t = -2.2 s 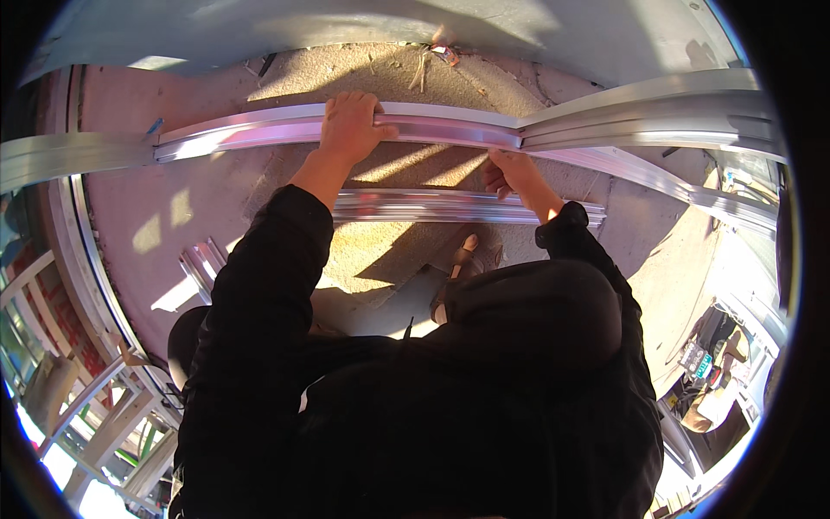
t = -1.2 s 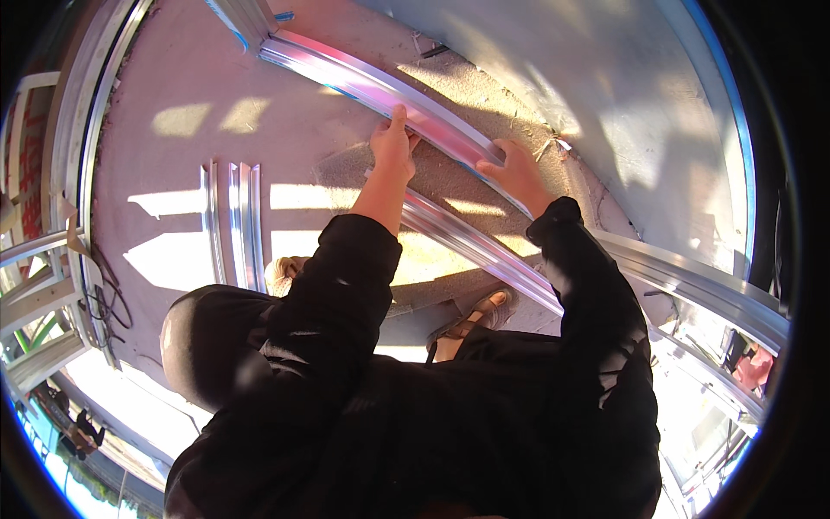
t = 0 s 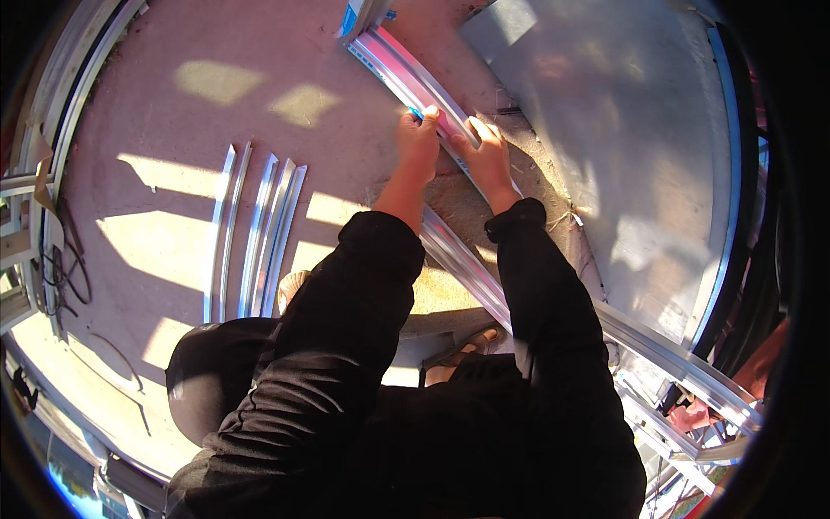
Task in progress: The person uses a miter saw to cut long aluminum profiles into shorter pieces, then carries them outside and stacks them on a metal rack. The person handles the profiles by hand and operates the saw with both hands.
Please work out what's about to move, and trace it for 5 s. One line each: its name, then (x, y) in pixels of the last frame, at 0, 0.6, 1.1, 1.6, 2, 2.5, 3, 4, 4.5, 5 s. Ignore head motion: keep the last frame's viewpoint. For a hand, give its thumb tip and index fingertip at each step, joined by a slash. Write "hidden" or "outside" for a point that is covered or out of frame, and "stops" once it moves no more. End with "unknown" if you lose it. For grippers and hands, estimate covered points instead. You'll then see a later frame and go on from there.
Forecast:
thin aluminum bead strip: (217, 231) (217, 231) (217, 231) (217, 231) (217, 231) (217, 231) (217, 231) (211, 229) (191, 177) hidden
left hand: (435, 108)/(433, 115) (421, 94)/(427, 106) (399, 76)/(402, 88) (374, 48)/(384, 70) (391, 64)/(391, 75) (400, 60)/(383, 73) (403, 50)/(375, 56) (212, 204)/(207, 202) (190, 116)/(200, 113) unknown
right hand: (451, 139)/(471, 122) (451, 137)/(474, 121) (454, 140)/(474, 123) (456, 141)/(475, 125) (456, 139)/(473, 123) (455, 135)/(475, 120) (462, 205)/(466, 193) (486, 238)/(488, 232) (471, 211)/(470, 190) unknown

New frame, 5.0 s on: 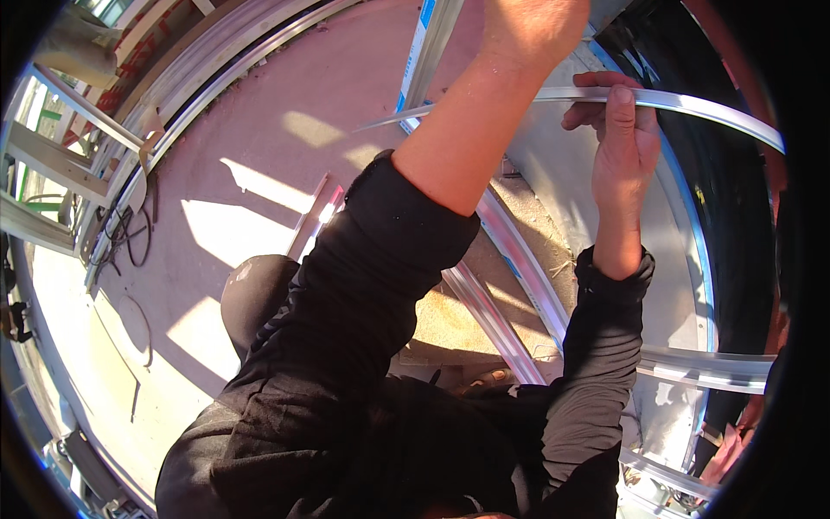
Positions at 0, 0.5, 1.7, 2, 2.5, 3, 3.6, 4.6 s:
thin aluminum bead strip: (571, 93) (529, 22) outside outside outside outside outside outside
left hand: outside (429, 100)/(445, 90) (423, 89)/(442, 85) outside unknown
right hand: (620, 87)/(591, 82) outside outside outside outside unknown

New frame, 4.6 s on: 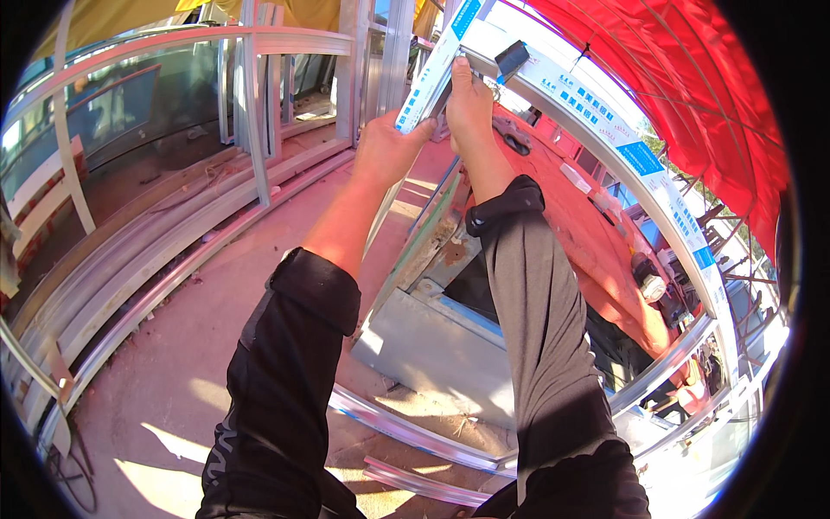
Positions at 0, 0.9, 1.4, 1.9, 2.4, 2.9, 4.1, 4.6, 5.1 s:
left hand: (431, 127)/(417, 128) (443, 101)/(429, 87) (439, 98)/(429, 104) (440, 103)/(428, 105) (438, 102)/(425, 104) (446, 110)/(423, 104) (441, 108)/(425, 108) (442, 107)/(428, 106) (437, 106)/(424, 111)
right hand: (463, 58)/(446, 69) (444, 62)/(435, 82) (453, 62)/(439, 77) (459, 62)/(449, 71) (451, 67)/(442, 81) (449, 73)/(444, 86) (475, 67)/(465, 76) (469, 64)/(465, 76) (455, 63)/(434, 72)

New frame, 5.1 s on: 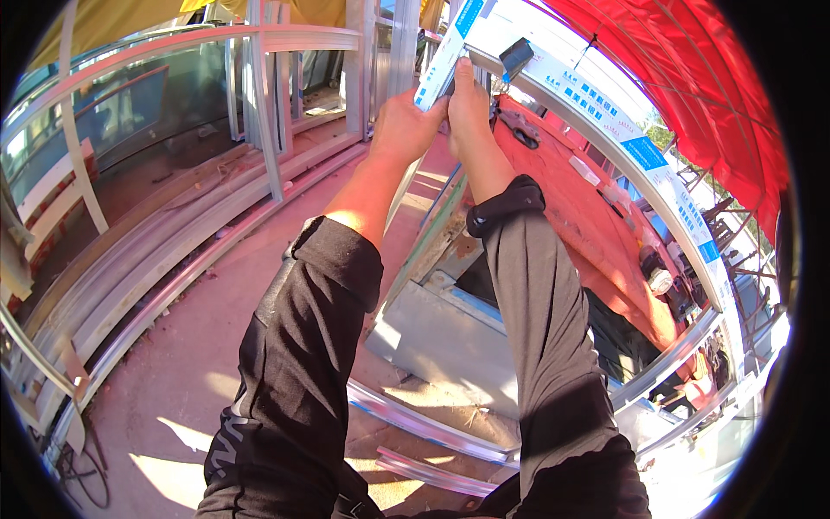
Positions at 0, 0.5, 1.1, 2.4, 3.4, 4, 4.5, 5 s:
thin aluminum bead strip: (407, 182) (433, 126) (405, 186) (328, 342) stops
thin aluminum bead strip: hidden hidden hidden hidden hidden hidden (256, 471) (511, 339)
left hand: (447, 103)/(433, 108) (427, 136)/(409, 135) (386, 222)/(373, 211) (344, 305)/(333, 295) (324, 352)/(314, 344) (294, 374)/(285, 364) (259, 462)/(249, 458) (531, 323)/(523, 314)
right hand: (462, 61)/(443, 69) (466, 56)/(436, 60) (435, 107)/(449, 81) (361, 272)/(350, 263) (355, 289)/(342, 277) (352, 290)/(339, 281) (336, 332)/(337, 323) (436, 447)/(426, 402)

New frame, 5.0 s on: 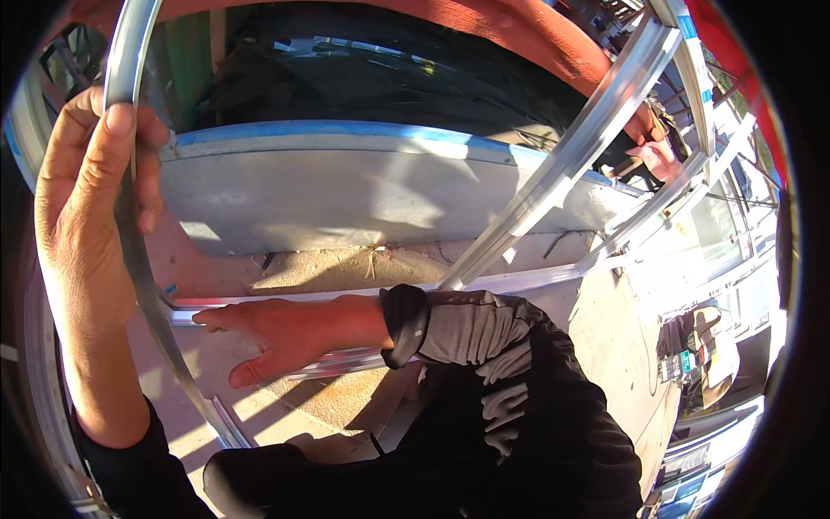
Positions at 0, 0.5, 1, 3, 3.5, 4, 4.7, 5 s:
thin aluminum bead strip: (123, 182) (572, 120) (581, 119) (524, 246) (518, 244) (523, 209) (580, 123) (588, 113)
left hand: (122, 128)/(141, 118) (630, 53)/(615, 55) (653, 67)/(630, 48) unknown
right hand: (241, 383)/(206, 317) (489, 222)/(492, 234) (509, 215)/(515, 225) (543, 197)/(542, 204) (538, 197)/(542, 208) (530, 200)/(538, 214) (527, 203)/(534, 216) (530, 212)/(539, 216)

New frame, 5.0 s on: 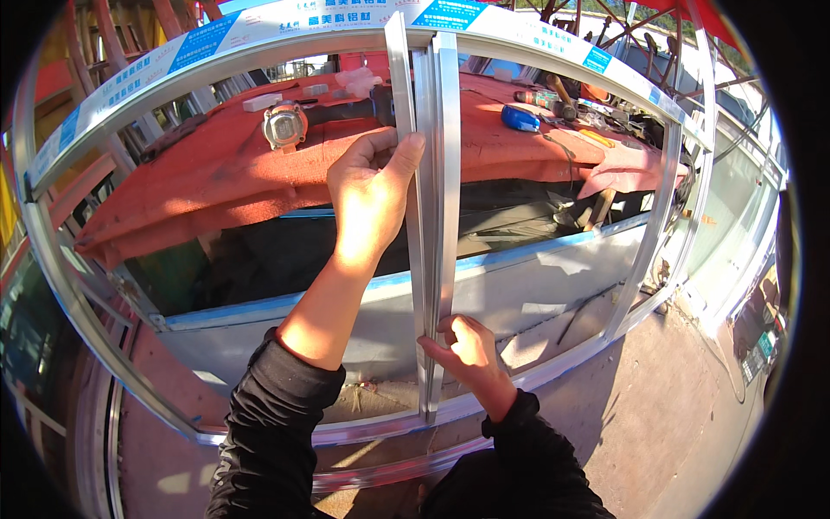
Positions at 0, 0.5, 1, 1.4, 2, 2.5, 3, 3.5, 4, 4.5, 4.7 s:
thin aluminum bead strip: (418, 221) (488, 364) (506, 366) (513, 362) (462, 361) (376, 258) (280, 352) (390, 337) (631, 291) (583, 198) (582, 207)
left hand: (417, 130)/(414, 135) (380, 388)/(375, 383) (402, 423)/(392, 412) (400, 427)/(390, 414) (368, 440)/(358, 427) (312, 371)/(313, 372) (217, 332)/(234, 325) (225, 347)/(242, 337) (355, 383)/(390, 357) (445, 208)/(408, 164) (449, 207)/(413, 158)
right hand: (427, 337)/(447, 336) (512, 317)/(505, 318) (529, 314)/(521, 321) (536, 303)/(528, 312) (468, 316)/(471, 333) (374, 346)/(387, 349) (350, 378)/(355, 365) (364, 370)/(360, 328) (660, 251)/(638, 253) (585, 210)/(553, 216) (586, 216)/(554, 224)

